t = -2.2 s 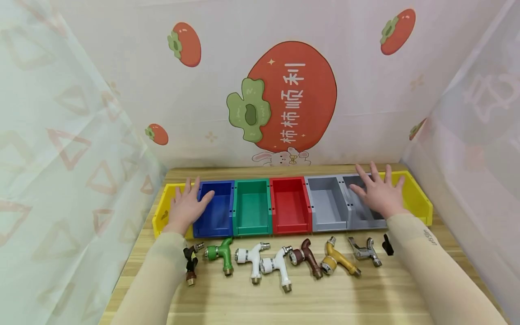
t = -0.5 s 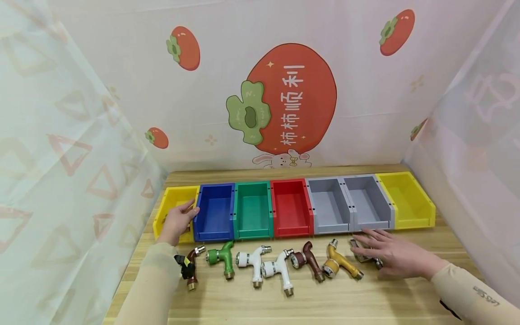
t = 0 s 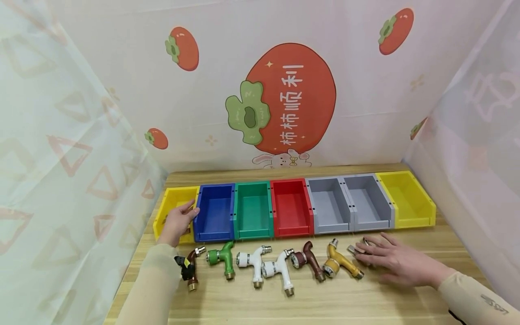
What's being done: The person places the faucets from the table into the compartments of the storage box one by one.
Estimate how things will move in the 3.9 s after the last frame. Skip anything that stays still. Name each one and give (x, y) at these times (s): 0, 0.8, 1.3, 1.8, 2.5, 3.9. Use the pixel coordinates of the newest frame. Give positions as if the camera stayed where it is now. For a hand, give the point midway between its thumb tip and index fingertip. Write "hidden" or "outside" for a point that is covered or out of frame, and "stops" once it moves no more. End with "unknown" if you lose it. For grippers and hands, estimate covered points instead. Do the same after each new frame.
silver metal faucet: (363, 252) (361, 255) (369, 242) (383, 214) (406, 198) (402, 213)
right hand: (364, 268) (361, 263) (371, 250) (383, 226) (401, 202) (392, 196)

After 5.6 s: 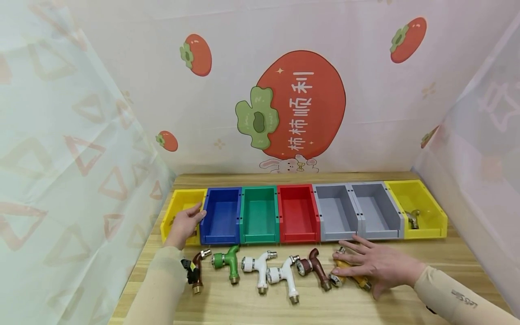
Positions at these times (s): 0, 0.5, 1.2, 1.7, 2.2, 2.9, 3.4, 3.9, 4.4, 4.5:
yellow faucet: (345, 267) (346, 268) (345, 269) (343, 270) (343, 269) (343, 254) (350, 225) (365, 209) (372, 204) (373, 204)
right hand: (352, 289) (350, 282) (344, 284) (342, 286) (338, 290) (337, 268) (347, 245) (359, 228) (367, 220) (369, 219)

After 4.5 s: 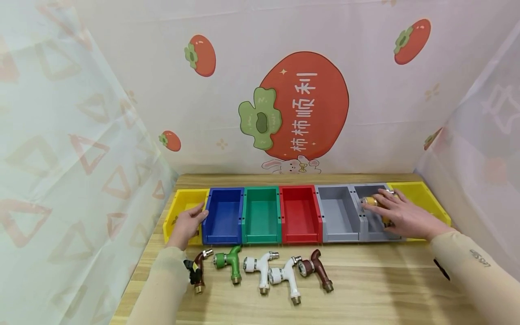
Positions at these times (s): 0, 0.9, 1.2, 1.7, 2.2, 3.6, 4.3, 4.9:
right hand: (372, 220) (372, 220) (371, 220) (371, 219) (356, 225) (312, 285) (309, 288) (310, 281)

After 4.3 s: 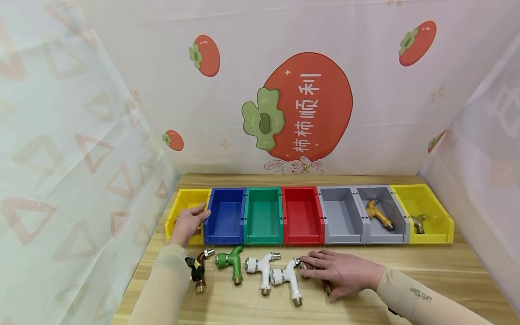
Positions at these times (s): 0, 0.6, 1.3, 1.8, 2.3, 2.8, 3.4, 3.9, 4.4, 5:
dark brown faucet: (319, 272) (320, 267) (328, 239) (337, 226) (340, 218) stops
right hand: (311, 289) (311, 283) (325, 254) (335, 244) (339, 234) (339, 230) (336, 228) (337, 226) (338, 227) (351, 207)

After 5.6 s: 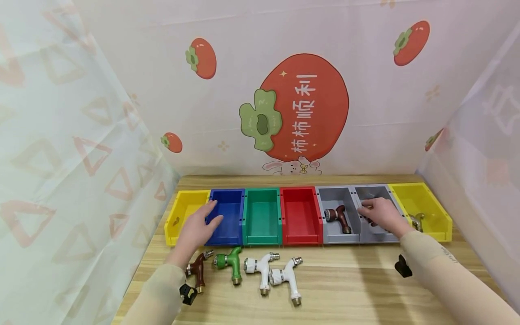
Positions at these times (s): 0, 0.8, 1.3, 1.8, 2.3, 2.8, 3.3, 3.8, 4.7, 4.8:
white faucet: (288, 274) (288, 274) (288, 274) (291, 275) (292, 277) (293, 279) (292, 279) (293, 279) (299, 253) (298, 248)
left hand: (214, 209) (267, 254) (288, 277) (298, 288) (299, 293) (298, 296) (297, 299) (296, 298) (300, 272) (300, 266)

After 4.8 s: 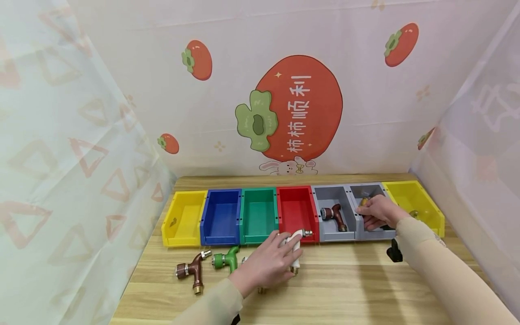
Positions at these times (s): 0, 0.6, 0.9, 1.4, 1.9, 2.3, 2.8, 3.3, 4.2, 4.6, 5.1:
white faucet: (294, 246) (294, 220) (294, 215) (299, 211) (299, 211) (299, 211) (301, 219) (297, 215) stops
left hand: (297, 264) (297, 236) (298, 229) (305, 226) (305, 225) (305, 225) (305, 225) (295, 231) (273, 272) (267, 282) (265, 285)

